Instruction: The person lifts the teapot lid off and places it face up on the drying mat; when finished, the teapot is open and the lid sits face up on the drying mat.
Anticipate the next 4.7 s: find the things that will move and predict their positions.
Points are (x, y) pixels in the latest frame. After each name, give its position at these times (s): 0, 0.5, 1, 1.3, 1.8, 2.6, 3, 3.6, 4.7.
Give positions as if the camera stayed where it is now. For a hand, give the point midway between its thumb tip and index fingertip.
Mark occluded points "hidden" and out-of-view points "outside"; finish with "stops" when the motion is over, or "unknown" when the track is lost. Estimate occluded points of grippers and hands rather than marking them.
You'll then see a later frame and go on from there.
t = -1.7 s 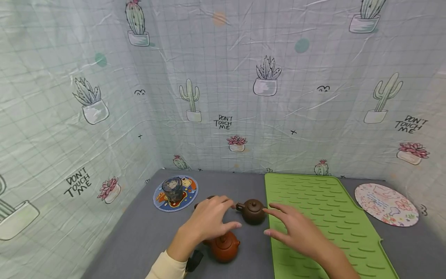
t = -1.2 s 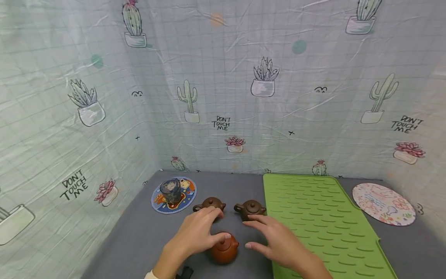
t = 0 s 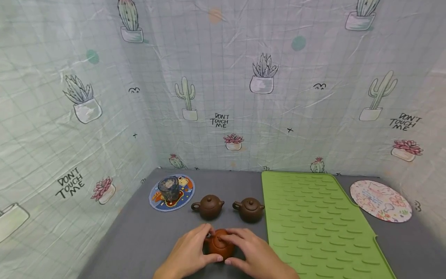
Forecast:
reddish-brown clay teapot lid: (220, 240) (220, 239) (220, 239) (220, 238) (222, 236) (225, 232) (227, 229) (232, 221) (241, 213)
right hand: (220, 251) (218, 252) (218, 251) (216, 249) (219, 243) (224, 229) (228, 233) (231, 228) (241, 220)

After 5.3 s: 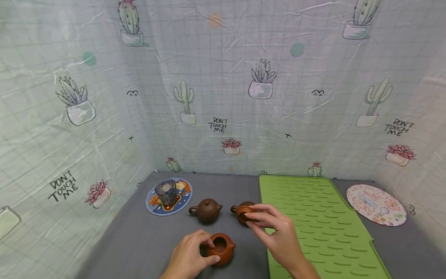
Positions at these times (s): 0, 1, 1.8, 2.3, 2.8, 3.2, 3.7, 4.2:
reddish-brown clay teapot lid: (245, 214) (258, 209) (267, 207) (272, 208) (279, 210) (282, 212) (283, 214) (284, 217)
right hand: (245, 221) (259, 218) (267, 215) (274, 216) (280, 219) (283, 221) (285, 223) (285, 226)

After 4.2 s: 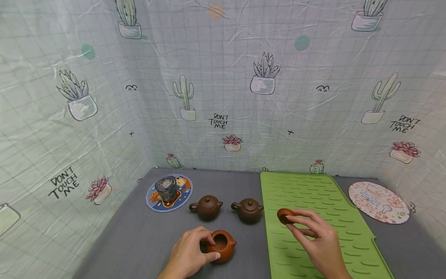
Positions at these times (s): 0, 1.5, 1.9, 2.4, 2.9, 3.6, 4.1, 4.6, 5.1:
reddish-brown clay teapot lid: (286, 216) (286, 230) (285, 240) (286, 245) (285, 250) (284, 257) stops
right hand: (287, 225) (287, 237) (286, 248) (285, 252) (283, 256) (283, 263) stops

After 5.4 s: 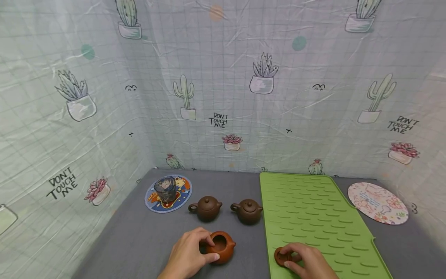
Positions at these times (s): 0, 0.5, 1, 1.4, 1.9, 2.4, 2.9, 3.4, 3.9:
left hand: (216, 254) (216, 254) (216, 253) (216, 254) (216, 251) (219, 243) (223, 236) (229, 229) (234, 222)
right hand: (280, 260) (281, 261) (281, 262) (280, 260) (284, 257) (286, 248) (282, 239) (278, 230) (272, 220)

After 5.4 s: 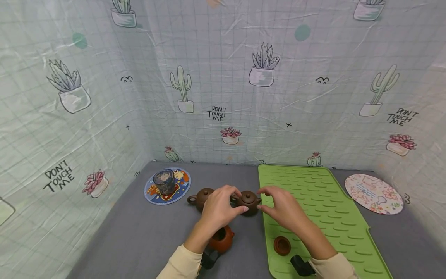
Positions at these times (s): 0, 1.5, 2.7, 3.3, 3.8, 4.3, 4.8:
right hand: (256, 201) (248, 202) (246, 204) (247, 205) (246, 205) (247, 204) (250, 203)

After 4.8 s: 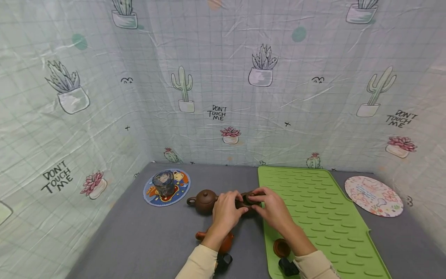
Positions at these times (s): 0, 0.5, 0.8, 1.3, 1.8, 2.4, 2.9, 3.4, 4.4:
dark brown clay teapot lid: (252, 198) (253, 198) (254, 198) (255, 197) (255, 196) (256, 193) (257, 190) (259, 188) (263, 187)
right hand: (249, 204) (250, 203) (250, 203) (251, 200) (251, 197) (254, 192) (254, 193) (255, 191) (260, 191)

